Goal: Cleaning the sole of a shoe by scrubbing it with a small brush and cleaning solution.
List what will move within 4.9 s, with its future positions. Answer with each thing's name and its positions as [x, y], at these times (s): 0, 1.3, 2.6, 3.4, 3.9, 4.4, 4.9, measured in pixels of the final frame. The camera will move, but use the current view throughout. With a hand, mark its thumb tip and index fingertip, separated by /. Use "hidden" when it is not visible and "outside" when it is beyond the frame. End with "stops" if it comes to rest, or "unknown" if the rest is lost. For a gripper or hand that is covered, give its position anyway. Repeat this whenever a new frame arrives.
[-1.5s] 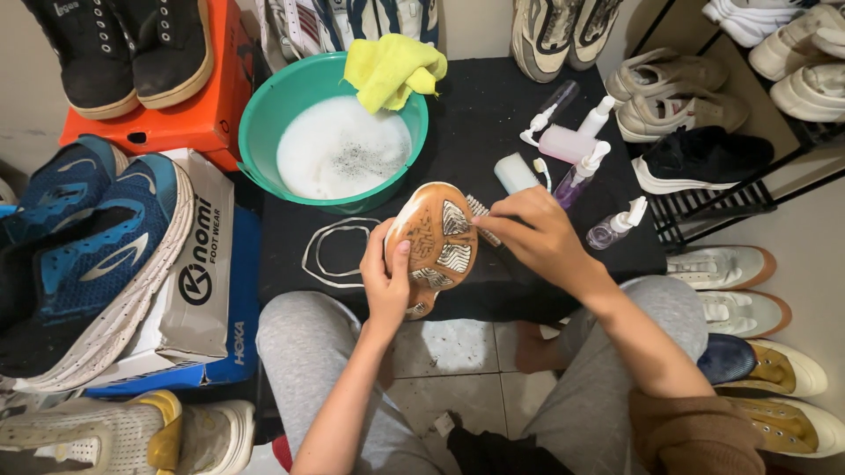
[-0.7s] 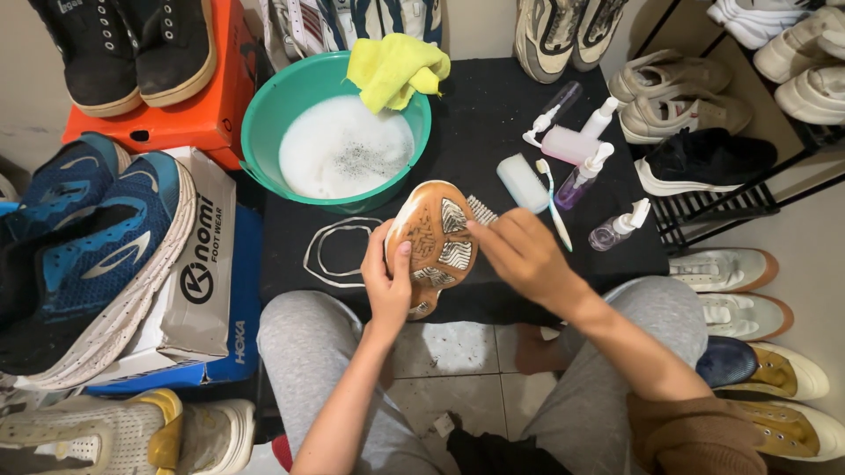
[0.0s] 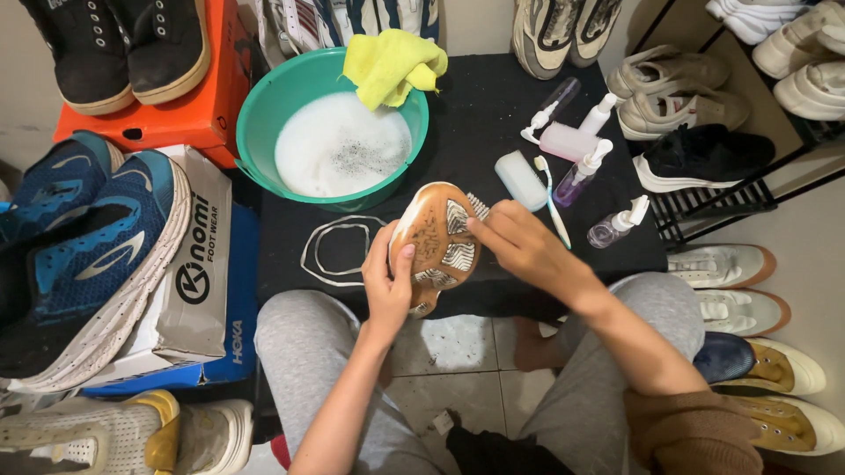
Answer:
sneaker with tan patterned sole: [437, 243] [436, 242] [379, 238] [388, 236] [401, 237] [408, 238] [411, 238]
thin wooden toothpick: hidden [500, 206] [426, 158] [431, 164] [441, 214] stops
left hand: [410, 244]/[408, 222] [412, 241]/[409, 222] [339, 243]/[339, 226] [354, 241]/[348, 223] [371, 242]/[362, 226] [381, 245]/[371, 229] [386, 248]/[375, 231]
right hand: [479, 226]/[464, 219] [507, 207]/[507, 202] [433, 163]/[428, 158] [440, 172]/[436, 167] [461, 214]/[447, 212] [464, 220]/[446, 216] [453, 226]/[447, 222]

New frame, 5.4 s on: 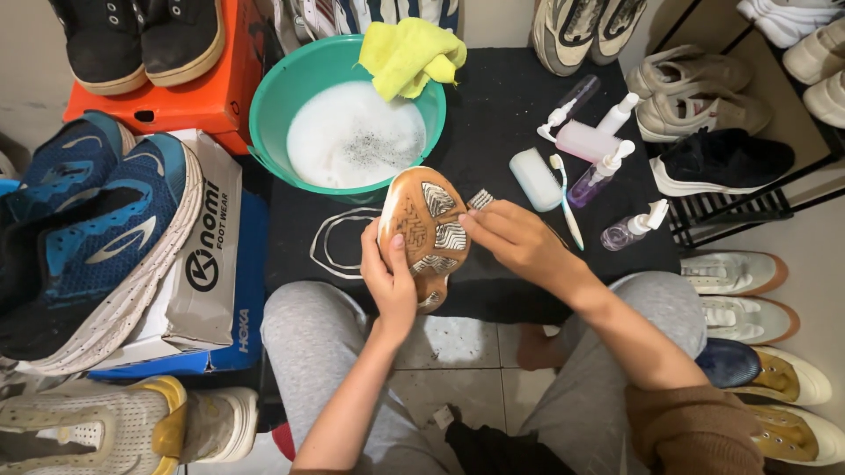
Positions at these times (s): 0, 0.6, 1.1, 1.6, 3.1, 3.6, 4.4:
sneaker with tan patterned sole: [425, 234] [423, 232] [427, 232] [435, 236] [378, 238] stops
thin wooden toothpick: [458, 215] [460, 214] hidden hidden [435, 153] [434, 157] [441, 159]
left hand: [397, 237]/[393, 218] [395, 231]/[390, 215] [402, 234]/[396, 219] [414, 233]/[411, 217] [337, 227]/[335, 220] [340, 226]/[336, 221] [347, 224]/[344, 219]
right hand: [476, 223]/[460, 221] [476, 216]/[465, 216] [470, 222]/[454, 219] [471, 226]/[463, 227] [438, 157]/[440, 160] [438, 164]/[440, 165] [447, 162]/[445, 166]

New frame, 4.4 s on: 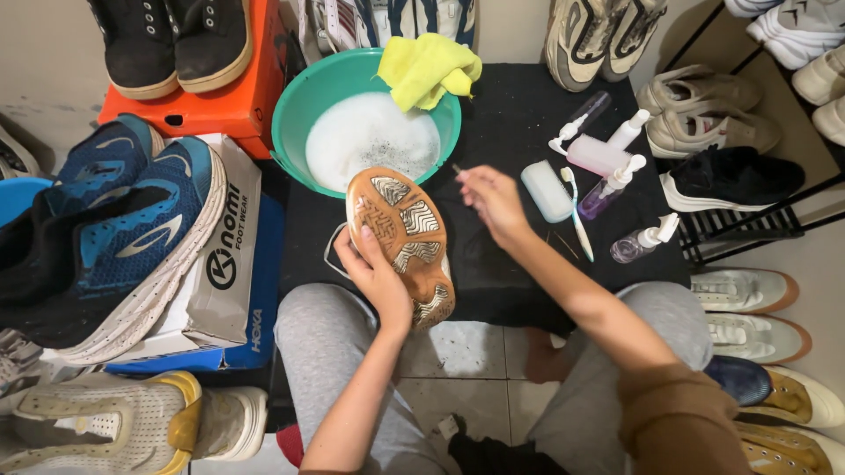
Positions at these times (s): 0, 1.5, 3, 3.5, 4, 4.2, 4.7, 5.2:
sneaker with tan patterned sole: [401, 243] [431, 243] [433, 243] [419, 243] [421, 243] [423, 245] [425, 248] [430, 246]
thin wooden toothpick: [457, 169] hidden hidden [475, 218] [465, 229] [466, 230] [463, 226] [465, 220]
left hand: [367, 229]/[364, 224] [406, 242]/[399, 229] [404, 236]/[402, 221] [388, 233]/[387, 219] [390, 234]/[388, 223] [394, 239]/[388, 227] [398, 248]/[393, 234] [405, 247]/[398, 232]
right hand: [463, 172]/[461, 175] [477, 224]/[468, 217] [495, 210]/[494, 204] [479, 228]/[479, 223] [471, 234]/[473, 235] [468, 237]/[473, 241] [465, 234]/[469, 237] [470, 222]/[470, 225]

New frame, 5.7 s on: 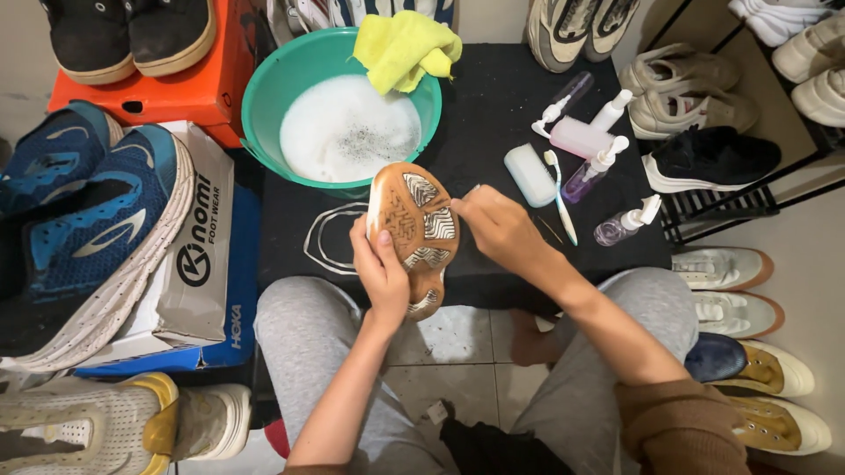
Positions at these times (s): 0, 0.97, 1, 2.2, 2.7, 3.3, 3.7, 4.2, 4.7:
sneaker with tan patterned sole: [416, 235] [380, 237] [378, 236] [380, 235] [387, 236] [403, 234] [419, 237] [437, 242] [437, 250]
thin wooden toothpick: [448, 202] [440, 150] [434, 149] [427, 146] [439, 143] [433, 199] hidden hidden hidden
left hand: [381, 233]/[378, 214] [340, 225]/[339, 213] [336, 225]/[336, 213] [341, 223]/[341, 214] [348, 223]/[347, 213] [371, 226]/[366, 213] [390, 229]/[387, 215] [422, 211]/[420, 202] [433, 206]/[432, 203]
right hand: [459, 199]/[447, 201] [449, 159]/[449, 155] [444, 156]/[444, 153] [431, 154]/[429, 153] [444, 147]/[443, 153] [440, 201]/[432, 199] [457, 210]/[445, 214] [479, 210]/[461, 218] [483, 219]/[461, 225]

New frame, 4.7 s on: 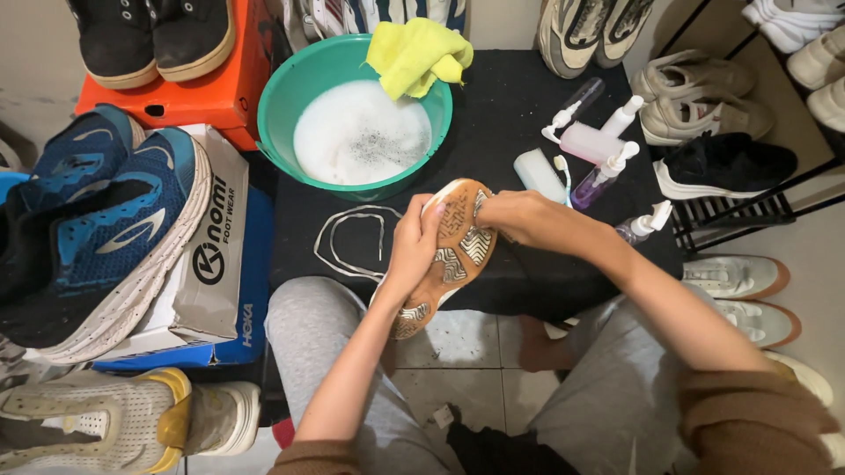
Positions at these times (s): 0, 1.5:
right hand: [493, 221]/[470, 227] [480, 238]/[483, 237]

